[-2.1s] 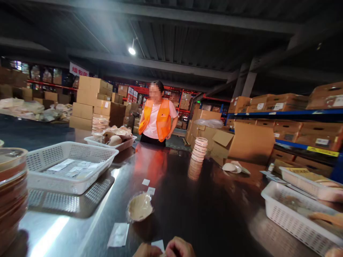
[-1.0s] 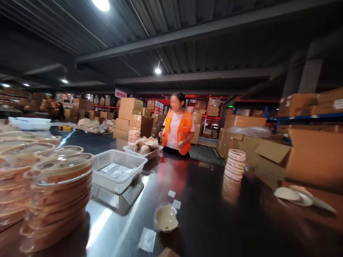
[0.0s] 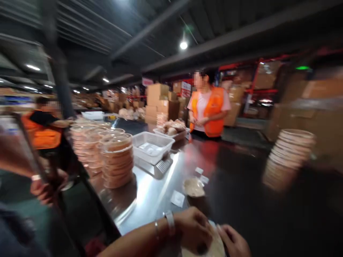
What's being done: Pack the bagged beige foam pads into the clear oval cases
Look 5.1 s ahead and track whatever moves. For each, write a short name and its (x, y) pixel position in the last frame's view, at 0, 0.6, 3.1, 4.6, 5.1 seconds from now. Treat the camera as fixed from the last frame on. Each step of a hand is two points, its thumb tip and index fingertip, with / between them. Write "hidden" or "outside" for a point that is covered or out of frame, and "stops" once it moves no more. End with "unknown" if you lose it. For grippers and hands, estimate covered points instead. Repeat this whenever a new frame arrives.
bagged beige foam pad with black label: (206, 246) outside (215, 245) outside outside
bagged beige foam pad: (193, 187) (193, 187) hidden (201, 198) (191, 190)
left hand: (209, 225)/(204, 225) (207, 239)/(207, 242) (210, 235)/(206, 209) (208, 226)/(214, 234) (202, 222)/(203, 215)
right hand: (211, 220)/(212, 232) (216, 228)/(220, 246) unknown

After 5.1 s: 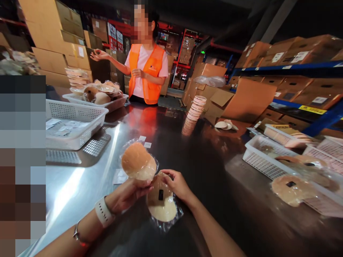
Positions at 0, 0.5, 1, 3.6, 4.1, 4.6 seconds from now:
bagged beige foam pad with black label: (162, 201) (160, 223) (158, 227) (157, 218) hidden hidden
bagged beige foam pad: (138, 163) (137, 164) hidden hidden (147, 159) (150, 163)
left hand: (151, 182)/(152, 176) (155, 183)/(151, 184) unknown
right hand: (160, 175)/(159, 173) (157, 183)/(153, 186) (160, 186)/(160, 195) (157, 189)/(156, 195) unknown

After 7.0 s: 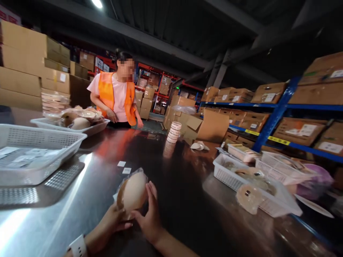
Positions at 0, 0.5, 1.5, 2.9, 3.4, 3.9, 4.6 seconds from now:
bagged beige foam pad with black label: (135, 192) (128, 193) (122, 183) (119, 189) (137, 200) (139, 194) hidden
bagged beige foam pad: (122, 194) hidden hidden hidden (156, 185) hidden hidden
clear oval case: hidden hidden (146, 162) (102, 227) (102, 227) (111, 218) (114, 206)
left hand: (134, 211)/(131, 201) (125, 193)/(132, 193) (120, 186)/(130, 184) (125, 207)/(124, 188) (133, 219)/(112, 182) (121, 204)/(120, 176) (107, 194)/(117, 187)
right hand: (134, 214)/(145, 186) (138, 217)/(136, 204) (142, 179)/(151, 166) (129, 217)/(136, 212) unknown

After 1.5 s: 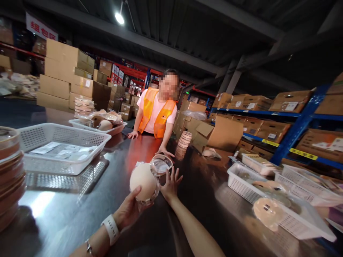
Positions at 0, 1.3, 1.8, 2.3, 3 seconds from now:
bagged beige foam pad with black label: (143, 182) (145, 187) (161, 198) (162, 194) hidden
clear oval case: (161, 165) (132, 218) (132, 218) (139, 212) (137, 202)
left hand: (143, 184)/(149, 184) (151, 203)/(147, 187) (162, 214)/(138, 180) (147, 201)/(145, 176) (132, 191)/(139, 185)
right hand: (157, 181)/(166, 169) (151, 214)/(161, 209) unknown

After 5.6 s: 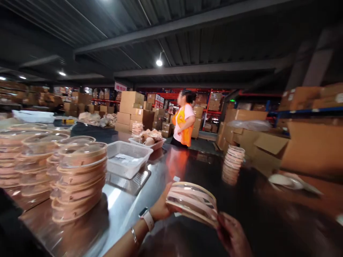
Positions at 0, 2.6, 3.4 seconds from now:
bagged beige foam pad with black label: (192, 200) (93, 138) hidden
clear oval case: (192, 203) (92, 141) (80, 142)
left hand: (182, 212)/(179, 187) (85, 141)/(87, 135) (106, 155)/(102, 138)
right hand: (218, 215)/(216, 227) (186, 224)/(187, 239) (172, 240)/(170, 216)

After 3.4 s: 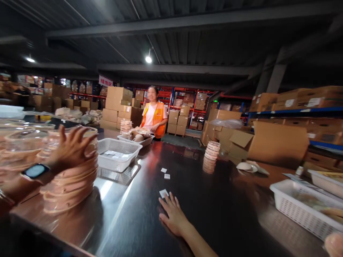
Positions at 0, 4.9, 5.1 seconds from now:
white plastic basket of sachets: (117, 154) (164, 184) (164, 179)
right hand: (161, 215)/(159, 198) (171, 224)/(171, 209) (166, 217)/(165, 212)

